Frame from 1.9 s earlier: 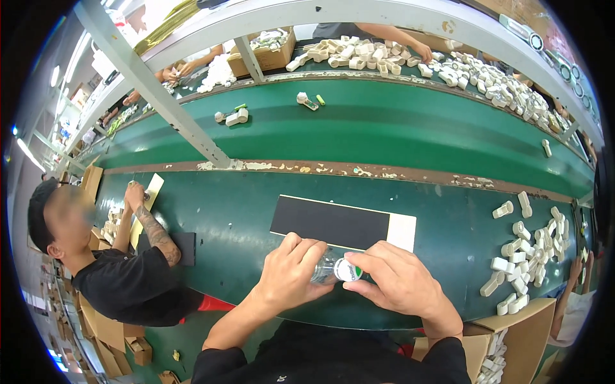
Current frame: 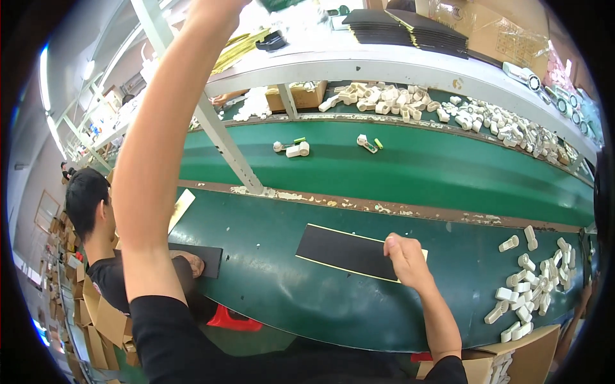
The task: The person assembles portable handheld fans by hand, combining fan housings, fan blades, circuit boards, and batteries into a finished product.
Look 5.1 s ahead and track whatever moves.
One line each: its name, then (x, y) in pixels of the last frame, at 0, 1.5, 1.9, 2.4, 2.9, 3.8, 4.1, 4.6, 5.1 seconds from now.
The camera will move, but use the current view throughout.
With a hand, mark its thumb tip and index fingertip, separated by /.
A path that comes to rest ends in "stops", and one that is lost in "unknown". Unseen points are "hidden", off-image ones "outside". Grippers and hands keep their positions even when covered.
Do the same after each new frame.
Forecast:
fan motor and circuit assembly with battery: (285, 146) (304, 147) (274, 181) (271, 255) stops
fan motor and circuit assembly with battery: (366, 144) (383, 147) (398, 150) (441, 220) (456, 225) (453, 230) (450, 226) (386, 236) (369, 241)
white plastic fan housing: (496, 313) (496, 313) (496, 313) (496, 313) (478, 291) (424, 233) (362, 257) (368, 246) (373, 256)
left hand: outside (296, 156)/(297, 149) (277, 192)/(277, 188) (269, 264)/(265, 253) (480, 256)/(481, 242) (434, 251)/(437, 234) (371, 260)/(378, 247) (348, 241)/(375, 236) (367, 264)/(381, 244)
right hand: (391, 238)/(390, 253) (388, 152)/(386, 145) (404, 148)/(408, 139) (445, 223)/(451, 222) (436, 231)/(447, 229) (431, 232)/(446, 224) (450, 233)/(451, 222) (426, 259)/(424, 235) (403, 271)/(411, 247)

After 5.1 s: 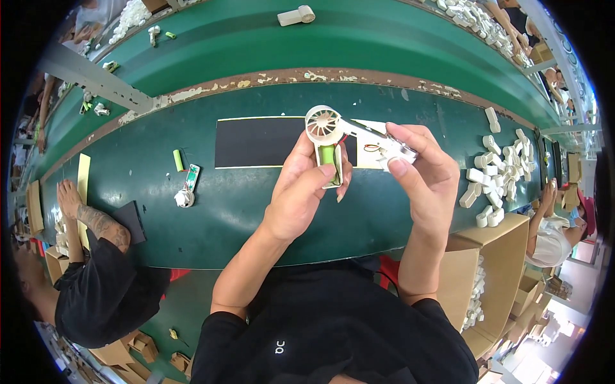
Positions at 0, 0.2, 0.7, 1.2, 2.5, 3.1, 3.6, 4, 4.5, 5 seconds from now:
black foam sheet on yellow backing: (283, 143) (283, 143) (283, 143) (283, 143) (283, 143) (279, 141) (319, 187) (319, 200) (332, 204) (332, 204)
fan motor and circuit assembly with battery: (382, 143) (377, 144) (376, 136) (371, 136) (367, 176) (324, 143) (323, 147) (333, 152) (341, 155) hidden
white plastic fan housing: (326, 142) (326, 142) (331, 145) (336, 145) (341, 168) (300, 144) (303, 145) (314, 150) (322, 150) (330, 150)
left hand: (327, 161)/(340, 126) (333, 168)/(338, 121) (329, 163)/(339, 130) (333, 163)/(329, 116) (336, 193)/(333, 145) (307, 157)/(316, 145) (306, 154)/(307, 131) (314, 162)/(310, 131) (319, 166)/(312, 130) (322, 176)/(321, 132)
right hand: (385, 164)/(391, 126) (382, 168)/(389, 128) (388, 155)/(387, 121) (383, 153)/(385, 120) (352, 180)/(357, 175) (354, 134)/(359, 122) (358, 163)/(356, 150) (365, 173)/(369, 166) (345, 184)/(351, 181) (348, 168)/(353, 166)

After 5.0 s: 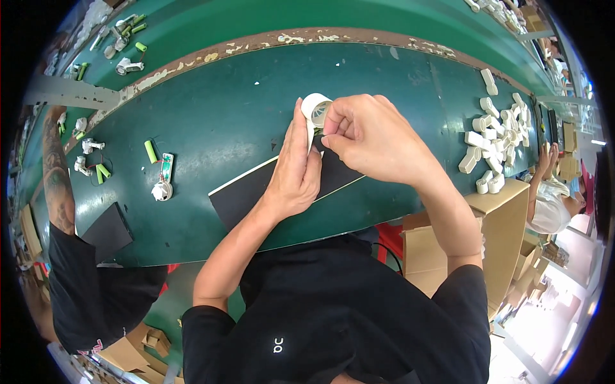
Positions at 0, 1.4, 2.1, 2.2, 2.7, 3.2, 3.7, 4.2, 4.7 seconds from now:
white plastic fan housing: (314, 117) (309, 121) (310, 125) (312, 126) (308, 124) (310, 123) (311, 126) (309, 128) (316, 136)
left hand: (306, 147)/(301, 99) (309, 152)/(303, 104) (313, 142)/(312, 114) (313, 142)/(312, 113) (305, 151)/(301, 104) (311, 152)/(302, 104) (317, 151)/(305, 104) (317, 153)/(301, 105) (320, 162)/(308, 109)
right hand: (336, 137)/(341, 135) (330, 142)/(317, 130) (353, 120)/(336, 120) (338, 124)/(317, 144) (351, 144)/(361, 95) (343, 144)/(353, 104) (342, 130)/(352, 105) (341, 132)/(349, 108) (336, 142)/(341, 116)

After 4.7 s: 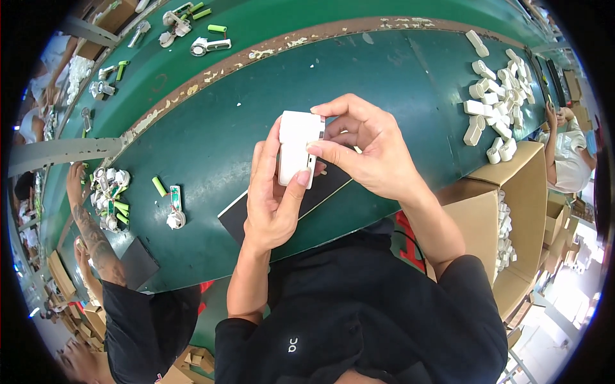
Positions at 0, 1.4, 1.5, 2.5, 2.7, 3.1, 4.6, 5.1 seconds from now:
black foam sheet on yellow backing: (312, 189) (312, 189) (312, 189) (312, 189) (312, 189) (300, 174) (295, 181) (304, 184)
fan motor and circuit assembly with battery: (316, 144) (282, 119) (283, 119) (294, 83) (300, 79) (235, 20) (179, 14) (179, 14)
white plastic fan housing: (295, 145) (268, 119) (269, 119) (283, 80) (291, 77) (228, 22) (179, 15) (179, 15)
left hand: (305, 168)/(283, 120) (283, 144)/(282, 117) (282, 144)/(281, 116) (295, 107)/(296, 82) (300, 104)/(304, 87) (239, 29)/(235, 31) (408, 365)/(453, 360) (216, 116)/(215, 101)
right hand: (314, 147)/(315, 119) (359, 99)/(344, 114) (356, 101)/(342, 116) (296, 131)/(291, 110) (300, 125)/(296, 110) (348, 127)/(352, 111) (349, 121)/(351, 114) (355, 116)/(357, 110)

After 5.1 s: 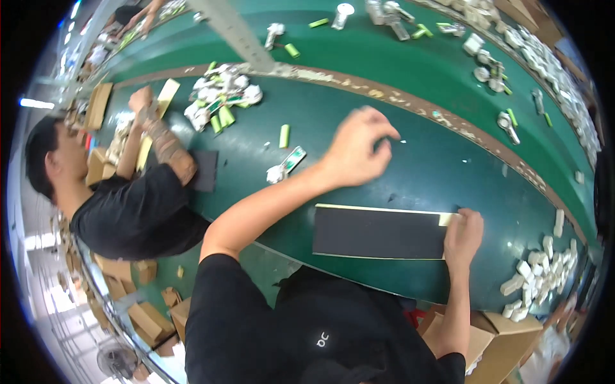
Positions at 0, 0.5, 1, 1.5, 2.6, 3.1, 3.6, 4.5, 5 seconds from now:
black foam sheet on yellow backing: (386, 233) (404, 228) stops
fan motor and circuit assembly with battery: (342, 15) (342, 15) (374, 9) (319, 74) (315, 121) (330, 126) stops
fan motor and circuit assembly with battery: (274, 36) (326, 14) hidden hidden (295, 111) (313, 106) stops
fan motor and circuit assembly with battery: (485, 58) (485, 58) (485, 58) (485, 58) (536, 93) (566, 91) (488, 164) (512, 343) (486, 239)
left hand: (384, 137)/(392, 126) (359, 33)/(327, 19) (333, 27)/(324, 26) (286, 105)/(280, 98) (293, 138)/(294, 125) (347, 140)/(352, 99) (490, 168)/(494, 160) (502, 298)/(511, 275) (499, 217)/(500, 232)
right hand: (456, 217)/(461, 214) (444, 193)/(450, 190) (460, 171)/(465, 170) (538, 76)/(541, 79) (522, 93)/(519, 87) (548, 97)/(540, 82) (527, 202)/(527, 168) (514, 361)/(542, 352) (512, 267)/(519, 241)

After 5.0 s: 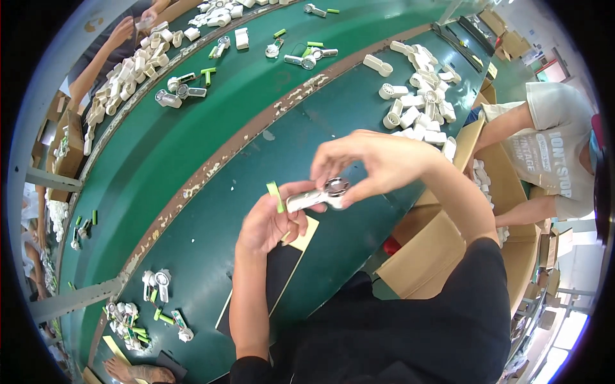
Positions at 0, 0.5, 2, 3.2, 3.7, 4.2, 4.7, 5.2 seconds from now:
fan motor and circuit assembly with battery: (320, 196) (283, 180) (362, 235) (416, 241) (407, 251) (403, 253) stops
fan motor and circuit assembly with battery: (302, 61) (287, 44) (321, 172) stops
left hand: (280, 196)/(312, 185) (262, 189)/(279, 184) (321, 226)/(339, 218) (364, 253)/(371, 226) (394, 260)/(389, 269) (390, 262)/(387, 273) stops
right hand: (345, 201)/(321, 179) (300, 56)/(294, 53) (381, 239)/(370, 210) (425, 247)/(417, 223) (428, 259)/(414, 237) (424, 258)/(410, 241) (422, 255)/(405, 237) (420, 252)/(403, 238)

